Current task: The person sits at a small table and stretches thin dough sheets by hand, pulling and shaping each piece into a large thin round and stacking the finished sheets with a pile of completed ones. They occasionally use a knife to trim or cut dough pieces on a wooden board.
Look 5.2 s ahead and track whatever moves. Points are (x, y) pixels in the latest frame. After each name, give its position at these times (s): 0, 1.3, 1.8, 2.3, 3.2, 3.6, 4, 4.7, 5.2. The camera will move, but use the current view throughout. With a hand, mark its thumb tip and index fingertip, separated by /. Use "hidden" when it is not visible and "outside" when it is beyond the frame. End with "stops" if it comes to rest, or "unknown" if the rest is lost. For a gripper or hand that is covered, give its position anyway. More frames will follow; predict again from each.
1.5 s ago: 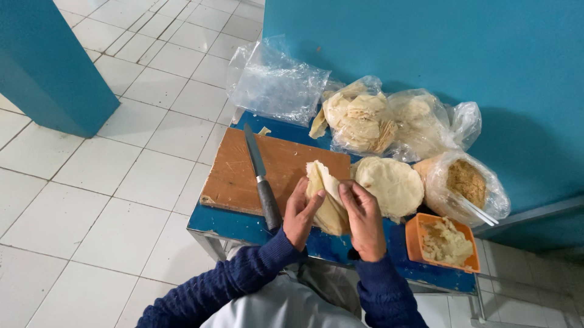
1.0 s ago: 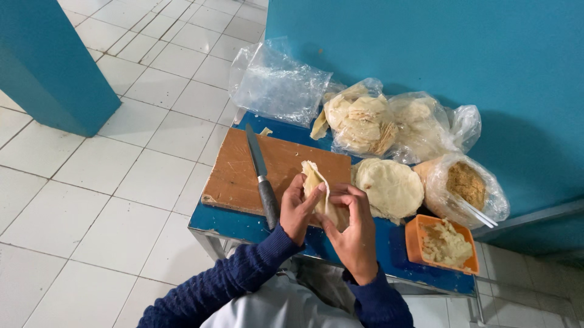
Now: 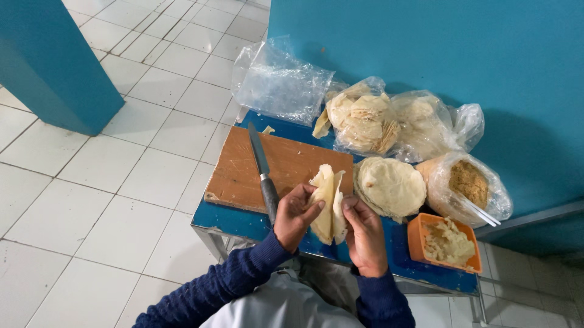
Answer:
small stack of round dough sheets: (323, 204) (320, 205) (304, 190) stops
thin round dough sheet: (339, 208) (349, 209) (362, 225) (344, 218) (358, 238) (363, 240) (352, 232) stops
left hand: (325, 202)/(323, 193) (319, 205)/(317, 188) (341, 205)/(339, 173) (344, 205)/(340, 208) (365, 239)/(362, 211) (359, 235)/(366, 218) (350, 221)/(351, 221) (350, 236)/(350, 235) (351, 241)/(350, 239)
right hand: (347, 205)/(343, 208) (376, 215)/(366, 201) (396, 214)/(388, 200) (356, 229)/(365, 217) (376, 233)/(371, 228) (371, 232)/(376, 220) (364, 226)/(371, 222) (362, 238)/(368, 236) (365, 240)/(365, 240)

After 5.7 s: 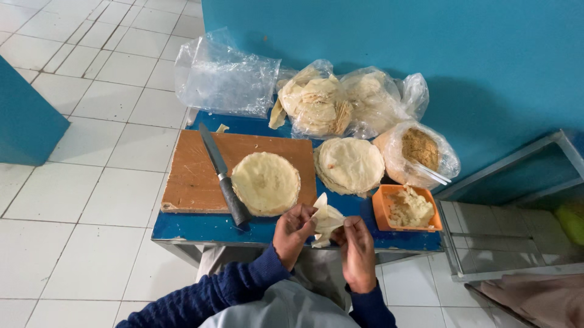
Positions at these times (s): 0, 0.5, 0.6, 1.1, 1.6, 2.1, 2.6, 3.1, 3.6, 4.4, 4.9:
small stack of round dough sheets: (266, 183) (266, 183) (266, 183) (266, 183) (266, 183) (266, 183) (266, 183) (266, 183) (270, 183) (234, 150) (314, 182)
thin round dough sheet: (327, 220) (328, 224) (325, 225) (332, 222) (317, 211) (371, 204) (307, 161) (278, 177) (326, 194) (291, 169) (284, 171)
thin round dough sheet: hidden hidden hidden hidden (311, 205) (293, 180) (272, 182) hidden hidden hidden hidden
left hand: (315, 221)/(310, 224) (324, 232)/(322, 209) (320, 233)/(322, 207) (321, 212)/(316, 205) (303, 187)/(309, 190) (271, 165)/(277, 164) (262, 166)/(268, 160) (261, 163)/(268, 157) (270, 168)/(256, 149) (239, 131)/(232, 117) (309, 171)/(309, 167)
right hand: (347, 222)/(342, 223) (330, 224)/(332, 213) (333, 224)/(330, 217) (361, 217)/(354, 215) (345, 221)/(338, 211) (401, 209)/(399, 199) (313, 185)/(306, 172) (274, 210)/(277, 187) (352, 181)/(349, 178) (291, 193)/(283, 178) (319, 204)/(326, 188)

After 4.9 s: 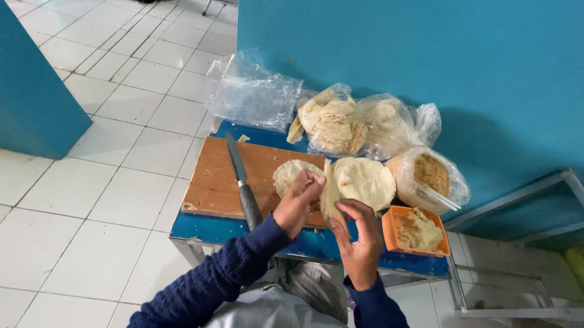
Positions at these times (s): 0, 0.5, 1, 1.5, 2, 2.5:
small stack of round dough sheets: (331, 195) (334, 209) (324, 227) (317, 224) (312, 221) (311, 222)
left hand: (322, 186)/(322, 183) (335, 226)/(331, 225) (324, 224)/(323, 215) (321, 220)/(322, 207) (313, 211)/(317, 200) (308, 210)/(315, 200)
right hand: (330, 218)/(339, 203) (342, 230)/(348, 222) (340, 232)/(334, 233) (339, 228)/(333, 231) (330, 243)/(330, 236) (321, 240)/(323, 235)

